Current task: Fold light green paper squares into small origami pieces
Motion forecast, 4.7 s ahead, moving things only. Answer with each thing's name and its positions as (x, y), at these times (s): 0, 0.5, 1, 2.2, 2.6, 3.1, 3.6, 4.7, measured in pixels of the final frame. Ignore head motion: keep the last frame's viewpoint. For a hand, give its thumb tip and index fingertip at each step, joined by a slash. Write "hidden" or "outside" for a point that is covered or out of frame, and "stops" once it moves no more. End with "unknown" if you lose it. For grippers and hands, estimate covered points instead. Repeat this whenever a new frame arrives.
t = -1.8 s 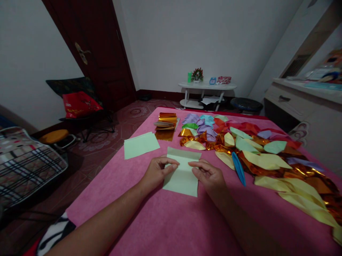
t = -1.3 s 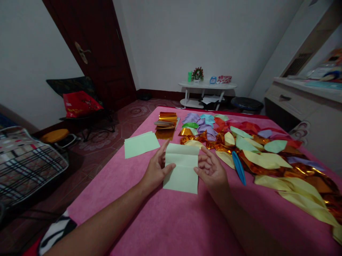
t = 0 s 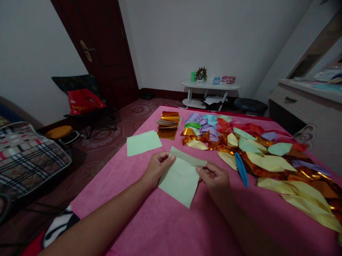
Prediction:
light green paper sheet: (182, 176) (190, 163) (185, 159) (191, 156) (186, 159) (188, 168) (187, 175) (183, 177)
left hand: (176, 158)/(176, 160) (176, 158)/(174, 146) (175, 157)/(177, 150) (180, 162)/(180, 169) (178, 159)/(177, 162) (181, 162)/(180, 161) (176, 157)/(178, 153) (185, 173)/(184, 172)
right hand: (198, 168)/(196, 169) (205, 170)/(199, 177) (201, 169)/(194, 173) (203, 161)/(203, 173) (200, 165)/(200, 168) (197, 166)/(197, 163) (199, 172)/(191, 167) (191, 169)/(195, 173)

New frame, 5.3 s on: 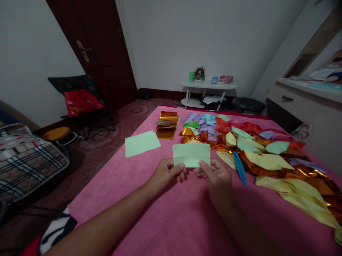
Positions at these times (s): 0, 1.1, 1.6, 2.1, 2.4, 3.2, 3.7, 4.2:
light green paper sheet: (191, 155) (203, 151) (186, 160) (195, 154) (192, 157) (191, 158) (191, 156) (188, 163)
left hand: (187, 164)/(187, 174) (175, 157)/(174, 169) (186, 165)/(183, 180) (171, 152)/(170, 150) (177, 158)/(175, 148) (175, 157)/(175, 148) (175, 157)/(176, 157) (172, 165)/(178, 165)
right hand: (199, 162)/(202, 165) (213, 157)/(214, 172) (196, 164)/(198, 179) (204, 162)/(206, 175) (202, 163)/(204, 177) (201, 163)/(203, 177) (199, 163)/(200, 162) (204, 164)/(206, 161)

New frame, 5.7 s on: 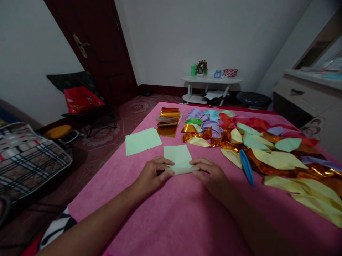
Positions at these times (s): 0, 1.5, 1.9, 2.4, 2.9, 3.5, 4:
left hand: (174, 171)/(175, 176) (166, 168)/(164, 168) (168, 167)/(172, 165) (184, 167)/(179, 164) (178, 176)/(175, 168) (178, 175)/(181, 159) (205, 209)/(198, 163)
right hand: (194, 170)/(191, 173) (193, 162)/(197, 168) (194, 163)/(196, 163) (196, 163)/(193, 164) (185, 169)/(183, 158) (183, 188)/(187, 165) (187, 182)/(185, 165)

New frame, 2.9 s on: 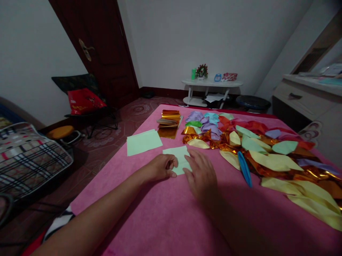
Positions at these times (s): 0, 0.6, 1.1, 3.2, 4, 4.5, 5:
light green paper sheet: (179, 159) (178, 159) (176, 158) (202, 151) (193, 152) (193, 152) (201, 153)
left hand: (178, 177)/(175, 168) (178, 175)/(180, 160) (204, 208)/(197, 164) (201, 159)/(196, 163) (183, 149)/(181, 155) (179, 147)/(180, 147) (193, 159)/(191, 149)
right hand: (185, 169)/(183, 158) (182, 188)/(186, 166) (186, 183)/(185, 166) unknown

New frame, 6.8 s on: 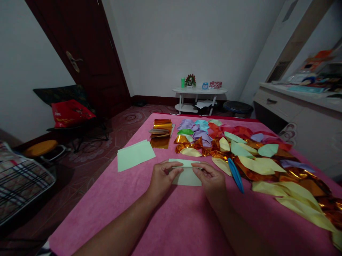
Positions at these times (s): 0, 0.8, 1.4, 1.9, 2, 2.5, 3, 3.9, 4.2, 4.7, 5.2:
light green paper sheet: (185, 173) (186, 173) (189, 172) (190, 171) (190, 171) (191, 171) (193, 173) (195, 173) (196, 175) (197, 177) (194, 179)
left hand: (182, 168)/(183, 165) (183, 170)/(185, 171) (183, 172)/(186, 173) (179, 168)/(182, 169) (179, 169)/(183, 169) (179, 169)/(182, 171) (181, 170)/(182, 172) (181, 169)/(181, 175) (181, 169)/(179, 176) (180, 170)/(177, 177) (186, 172)/(186, 171)
right hand: (194, 168)/(192, 166) (197, 169)/(194, 168) (198, 168)/(198, 168) (202, 165)/(202, 165) (203, 165)/(203, 165) (204, 164)/(206, 164) (206, 163)/(208, 164) (208, 162)/(209, 163) (208, 161)/(209, 163) (208, 162)/(209, 164) (202, 165)/(205, 166)

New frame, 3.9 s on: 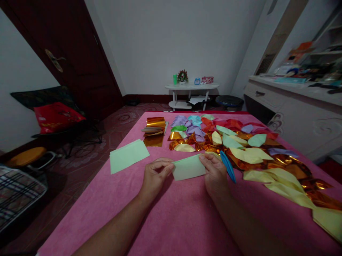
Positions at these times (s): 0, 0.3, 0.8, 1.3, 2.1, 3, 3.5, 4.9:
light green paper sheet: (189, 168) (190, 170) (190, 172) (188, 174) (181, 173) (182, 171) (183, 162) (185, 171)
left hand: (174, 165)/(174, 172) (174, 166)/(173, 172) (173, 167)/(171, 173) (180, 168)/(180, 167) (179, 169)/(179, 170) (179, 169)/(168, 174) (171, 161)/(170, 164) (184, 168)/(178, 178)
right hand: (200, 156)/(202, 157) (200, 156)/(202, 157) (200, 157)/(202, 158) (195, 160)/(197, 161) (184, 167)/(179, 167) (188, 165)/(193, 171) (197, 159)/(197, 163) (182, 170)/(181, 163)

